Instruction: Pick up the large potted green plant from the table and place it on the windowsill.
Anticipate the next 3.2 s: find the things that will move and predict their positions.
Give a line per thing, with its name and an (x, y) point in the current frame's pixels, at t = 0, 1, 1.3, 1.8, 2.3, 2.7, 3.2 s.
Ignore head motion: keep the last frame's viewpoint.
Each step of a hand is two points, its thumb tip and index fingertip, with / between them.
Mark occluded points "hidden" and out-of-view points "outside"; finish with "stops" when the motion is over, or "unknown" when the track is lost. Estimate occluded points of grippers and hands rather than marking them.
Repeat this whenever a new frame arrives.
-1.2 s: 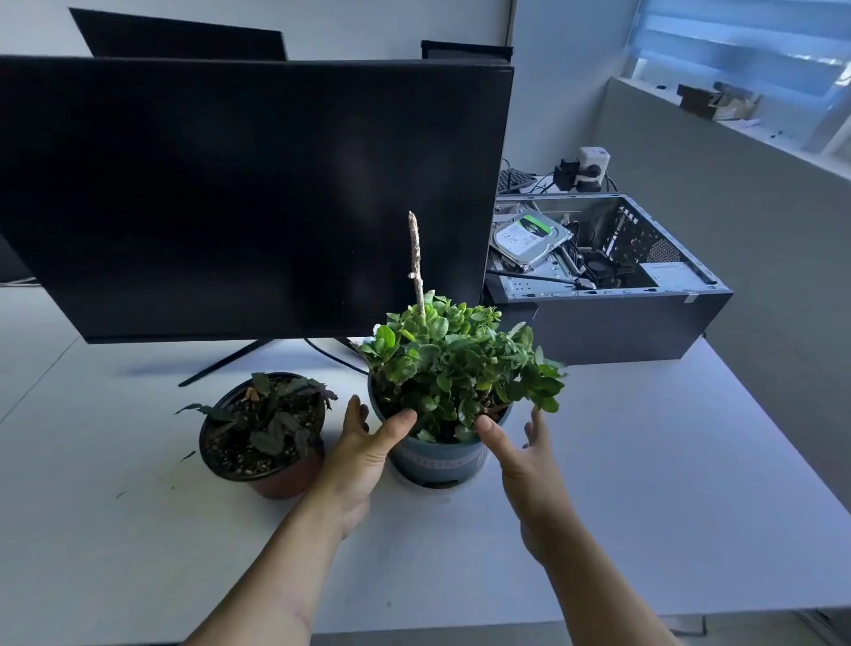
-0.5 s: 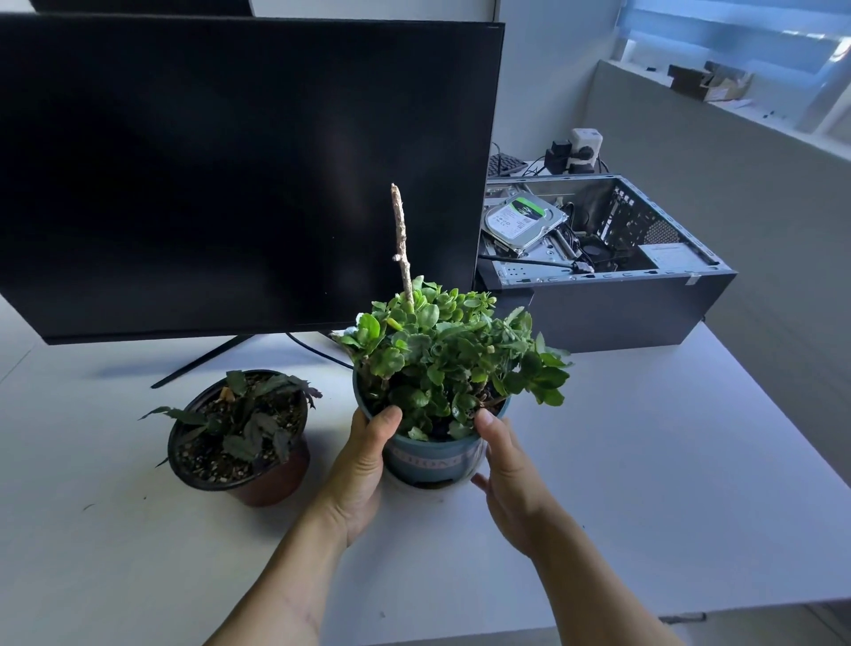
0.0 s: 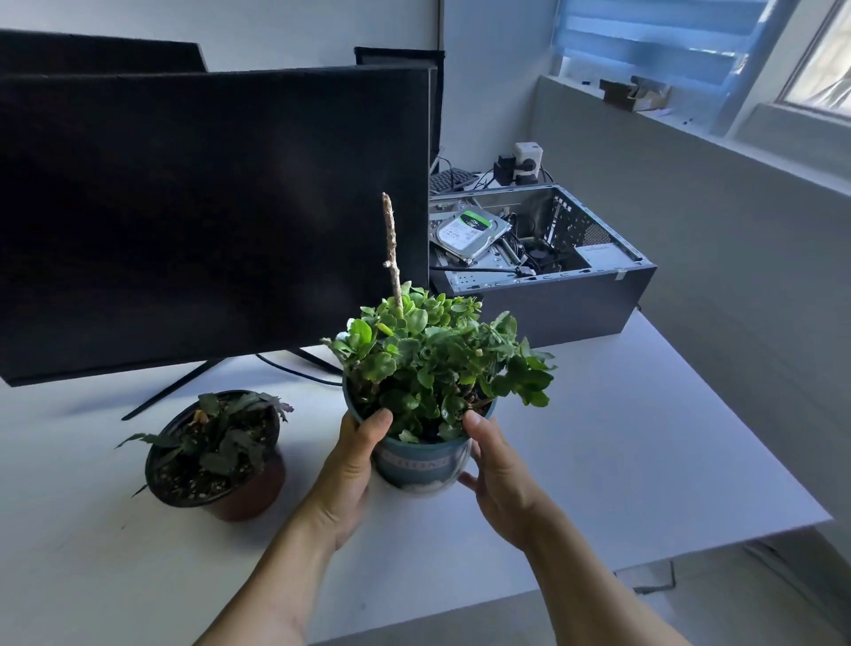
large leafy plant in blue pot: (425, 402) outside outside hidden hidden hidden hidden
left hand: (404, 420)/(407, 387) outside unknown
right hand: (459, 419)/(441, 401) outside unknown

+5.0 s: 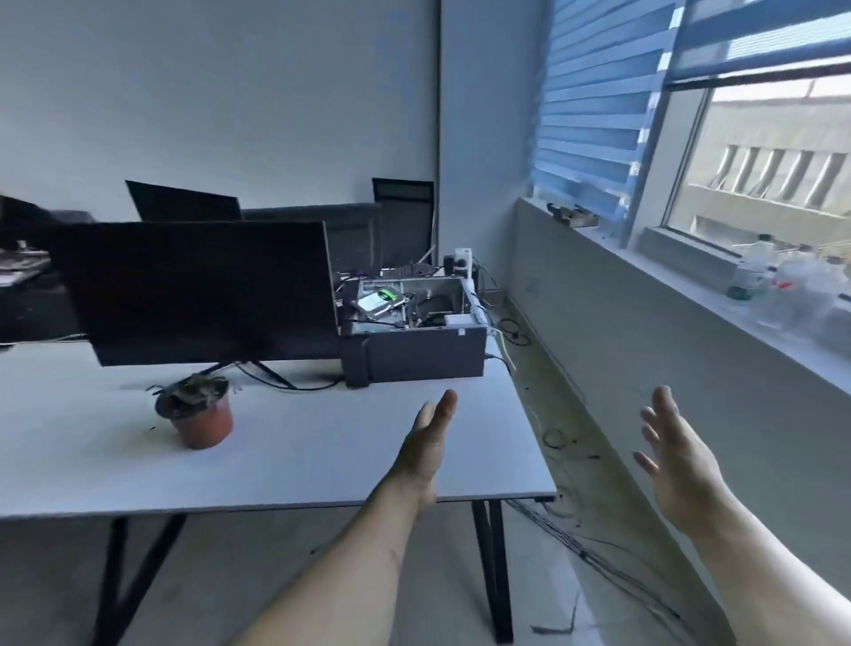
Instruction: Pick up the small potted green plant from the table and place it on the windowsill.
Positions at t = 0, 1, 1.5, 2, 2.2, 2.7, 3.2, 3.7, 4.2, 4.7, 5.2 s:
small dark-leaved plant in brown pot: (197, 410) (197, 410) (197, 410) (197, 416) (204, 408) (303, 396) (466, 418) (726, 499) outside outside outside
left hand: (453, 390)/(441, 394) (99, 379)/(115, 399) (125, 391)/(141, 410) (156, 397)/(178, 402) (155, 385)/(187, 393) (262, 375)/(284, 376) (441, 394)/(460, 399) (750, 486)/(739, 491) outside outside outside
right hand: (656, 387)/(644, 387) (158, 381)/(219, 382) (143, 404)/(179, 399) (158, 410)/(185, 406) (169, 402)/(197, 401) (269, 390)/(295, 388) (448, 418)/(466, 415) (738, 513)/(738, 501) outside outside outside

